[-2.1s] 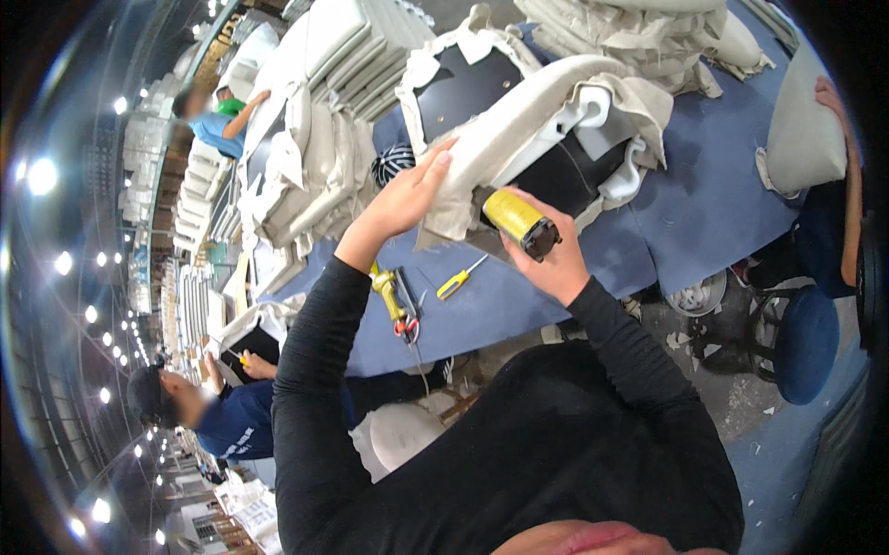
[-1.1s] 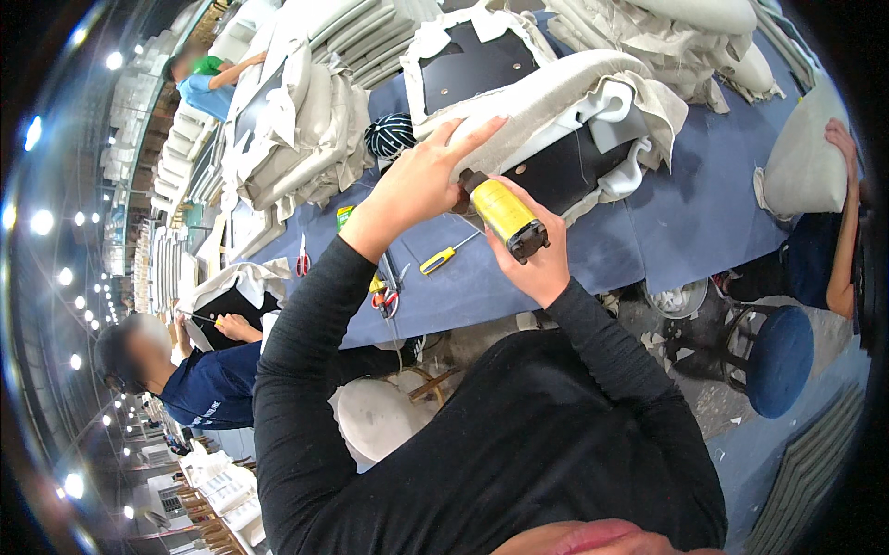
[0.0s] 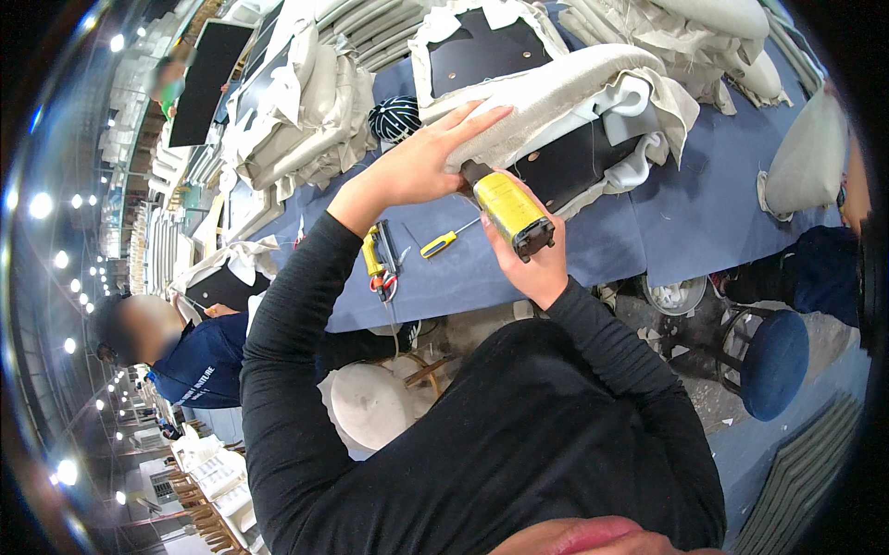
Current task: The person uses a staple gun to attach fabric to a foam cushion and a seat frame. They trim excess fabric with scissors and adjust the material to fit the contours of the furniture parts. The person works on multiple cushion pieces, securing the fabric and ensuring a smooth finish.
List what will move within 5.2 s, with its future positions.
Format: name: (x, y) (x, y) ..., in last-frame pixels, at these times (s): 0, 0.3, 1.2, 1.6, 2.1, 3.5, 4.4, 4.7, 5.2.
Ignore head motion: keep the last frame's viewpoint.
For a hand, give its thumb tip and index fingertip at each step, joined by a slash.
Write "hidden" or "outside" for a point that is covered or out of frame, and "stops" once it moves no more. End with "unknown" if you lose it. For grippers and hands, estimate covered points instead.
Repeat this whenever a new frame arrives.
beige fabric seat cushion with black base: (569, 125) (569, 123) (564, 119) (562, 119) (573, 139) (605, 199) (605, 203) (543, 176) (463, 151)
yellow pneumatic staple gun: (510, 210) (506, 209) (502, 215) (502, 197) (649, 214) hidden hidden (646, 207) (646, 207)
left hand: (464, 174)/(508, 108) (464, 179)/(506, 108) (451, 190)/(480, 100) (458, 186)/(474, 102) (458, 187)/(466, 149) (595, 239)/(563, 193) (527, 217)/(503, 206) (502, 179)/(521, 181) (390, 151)/(381, 136)
right hand: (487, 222)/(498, 171) (484, 225)/(492, 172) (479, 220)/(485, 170) (477, 213)/(484, 157) (645, 195)/(660, 171) (735, 236)/(713, 219) (720, 246)/(690, 248) (570, 215)/(570, 204) (401, 213)/(427, 206)

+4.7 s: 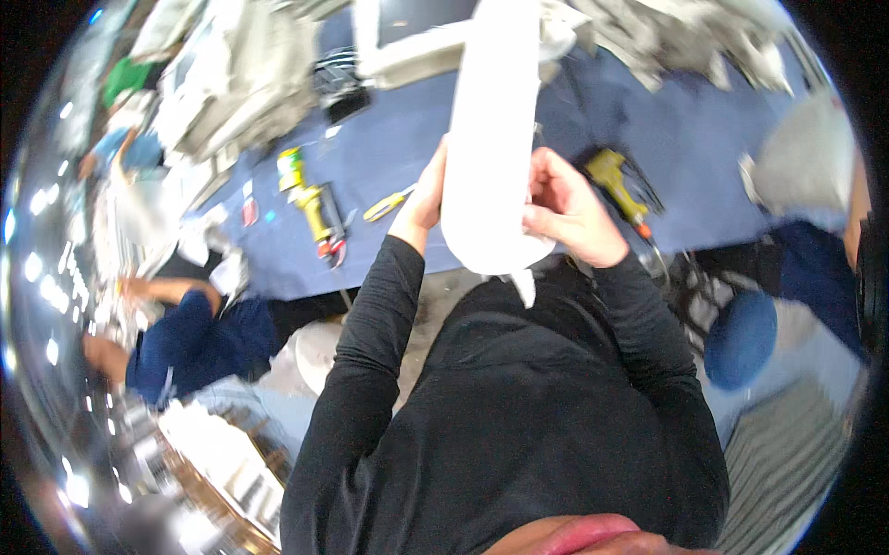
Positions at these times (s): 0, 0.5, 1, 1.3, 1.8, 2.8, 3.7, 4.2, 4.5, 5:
beige fabric seat cushion with black base: (495, 146) (398, 122) (390, 132) (394, 125) (387, 123) (382, 129) (375, 130) stops
yellow pneumatic staple gun: (615, 180) (615, 180) (614, 177) (600, 150) (381, 160) (358, 142) (350, 165) (342, 184) (363, 177) (340, 201)
left hand: (449, 143)/(473, 142) (310, 133)/(305, 110) (332, 152)/(312, 97) (332, 122)/(308, 84) (322, 101)/(309, 72) (353, 146)/(324, 79) (344, 146)/(325, 89) (347, 161)/(323, 93) (331, 158)/(321, 105) (337, 179)/(323, 104)
right hand: (518, 208)/(521, 189) (330, 198)/(358, 186) (611, 205)/(610, 183) (597, 155)/(602, 128) (383, 148)/(377, 122) (390, 142)/(385, 117) (386, 151)/(382, 131) (383, 168)/(378, 149) (395, 169)/(392, 153) (381, 185)/(374, 163)

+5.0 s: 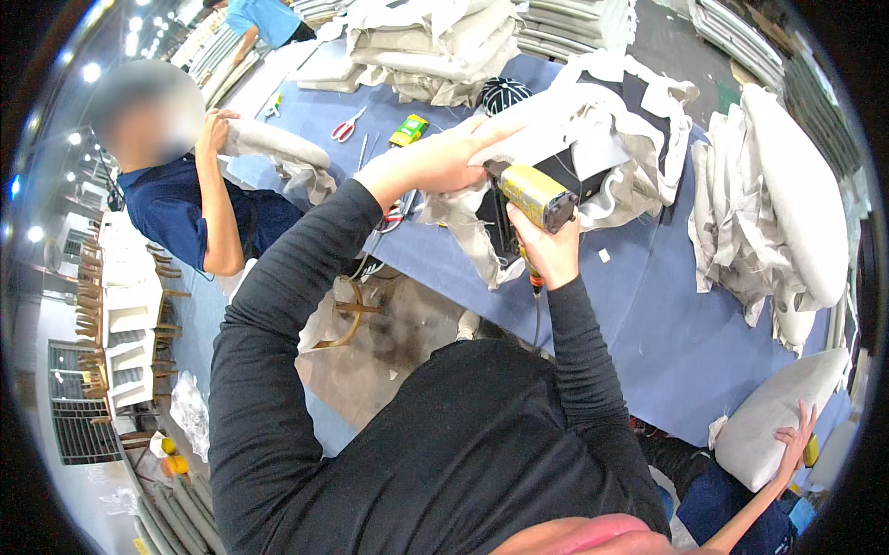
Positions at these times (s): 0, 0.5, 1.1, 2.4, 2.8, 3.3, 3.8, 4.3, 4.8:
beige fabric seat cushion with black base: (535, 173) (538, 170) (542, 171) (615, 301) (621, 299) (618, 295) (611, 288) (622, 284) (622, 258)
yellow pneumatic staple gun: (535, 197) (528, 205) (512, 210) hidden hidden hidden hidden hidden (623, 312)
left hand: (481, 175)/(525, 122) (470, 198)/(527, 121) (466, 201)/(527, 122) (585, 279)/(596, 256) (581, 276)/(594, 252) (579, 275)/(591, 250) (582, 275)/(593, 248) (544, 193)/(560, 194) (604, 197)/(613, 177)
right hand: (510, 207)/(515, 189) (504, 217)/(509, 196) (492, 224)/(500, 194) (688, 397)/(674, 374) (670, 402)/(653, 374) (702, 343)/(690, 320) (668, 369)/(661, 353) (690, 371)/(697, 345) (659, 360)/(670, 359)

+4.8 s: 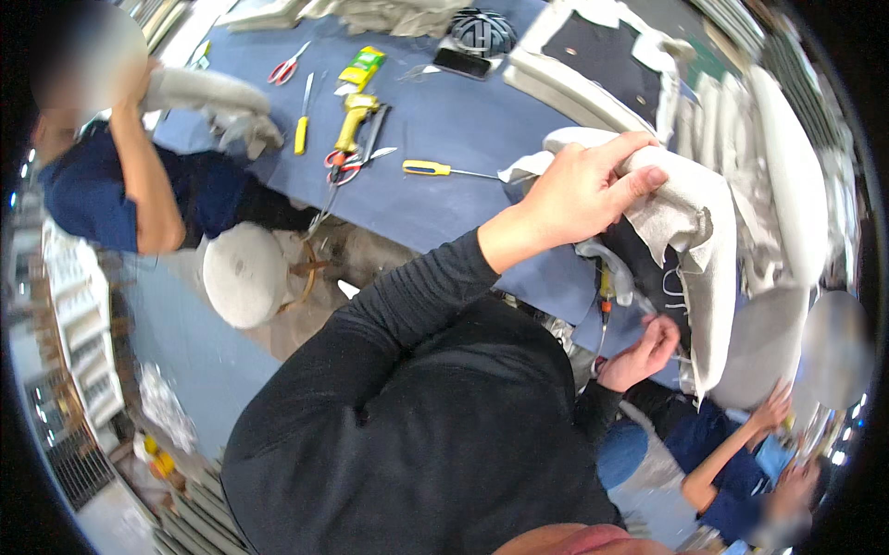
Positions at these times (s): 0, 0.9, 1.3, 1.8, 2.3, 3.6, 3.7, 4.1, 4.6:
beige fabric seat cushion with black base: (667, 250) (681, 260) (658, 283) (602, 255) (686, 296) (653, 305) (651, 294) (605, 281) (590, 292)
left hand: (659, 184)/(656, 155) (665, 279)/(687, 214) (648, 309)/(673, 231) (279, 3)/outside (283, 49)/outside (136, 22)/(149, 1) unknown
right hand: (660, 324)/(668, 322) (719, 279)/(735, 279) (728, 300)/(737, 296) (757, 333)/(723, 312) (658, 339)/(643, 268) (649, 363)/(654, 303) (705, 337)/(695, 283) (748, 342)/(770, 336) (697, 386)/(731, 366)

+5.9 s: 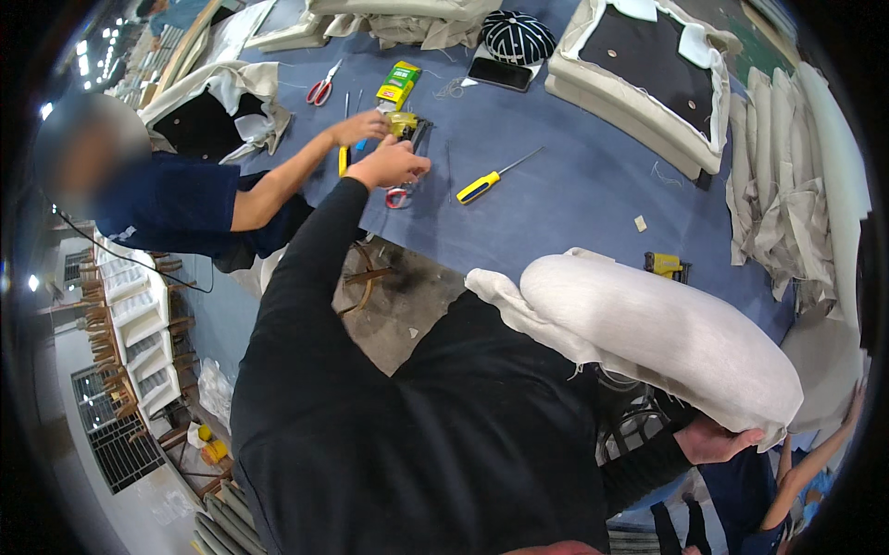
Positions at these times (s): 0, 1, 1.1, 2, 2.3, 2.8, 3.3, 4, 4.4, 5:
beige fabric seat cushion with black base: (653, 340) (679, 332) (701, 335) (700, 332) (712, 331) (719, 333) (713, 320) (698, 289) (705, 293) (712, 289)
large red and white scissors: (401, 187) (516, 198) (529, 182) (644, 415) (669, 405) (683, 399) (703, 387) (715, 379) stops
left hand: (416, 178)/(419, 173) (497, 208)/(496, 196) (509, 195)/(503, 192) (594, 443)/(605, 406) (619, 429)/(631, 393) (640, 412)/(639, 386) (655, 407)/(647, 382) (677, 400)/(664, 371) (671, 409)/(654, 384) (671, 426)/(660, 399)
right hand: (762, 439)/(767, 405) (745, 395)/(763, 372) (756, 383)/(778, 353) (774, 382)/(797, 349) (763, 378)/(782, 334) (752, 391)/(767, 347) (757, 395)/(767, 336) (775, 380)/(795, 327) (773, 378)/(798, 325) (795, 378)/(803, 322)

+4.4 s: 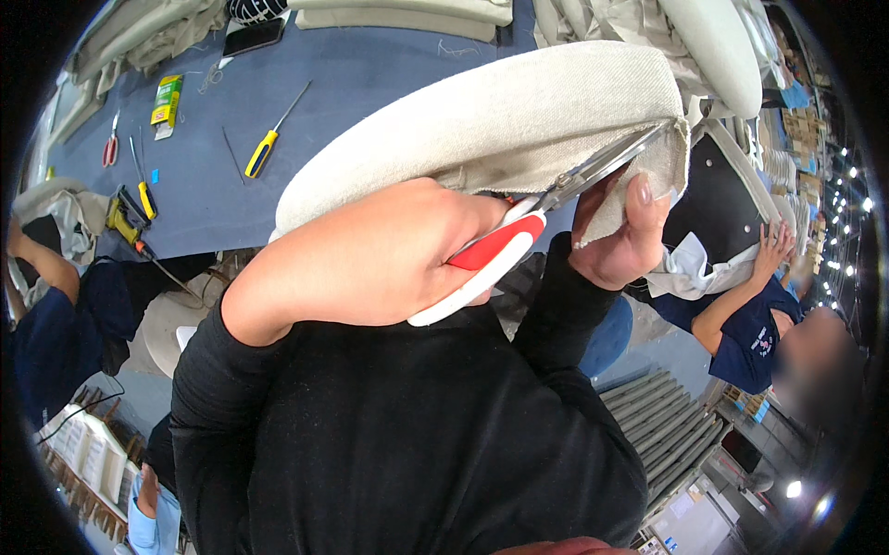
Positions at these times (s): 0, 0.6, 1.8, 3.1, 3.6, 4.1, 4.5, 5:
beige fabric seat cushion with black base: (493, 125) (501, 117) (472, 111) (402, 110) (388, 173) (438, 140) (422, 199) (402, 200)
large red and white scissors: (531, 212) (523, 216) (426, 162) (160, 145) (203, 165) (322, 112) (365, 96) (362, 232)
left hand: (501, 277)/(467, 256) (500, 301)/(470, 272) (394, 220)/(376, 135) (242, 112)/(222, 98) (191, 122)/(194, 98) (399, 89)/(354, 85) (458, 110)/(406, 115) (428, 251)/(411, 232)
right hand: (647, 184)/(655, 114) (684, 175)/(659, 105) (581, 163)/(579, 139) (525, 294)/(558, 286) (547, 271)/(591, 237) (482, 116)/(576, 54) (489, 204)/(589, 127) (532, 207)/(522, 174)

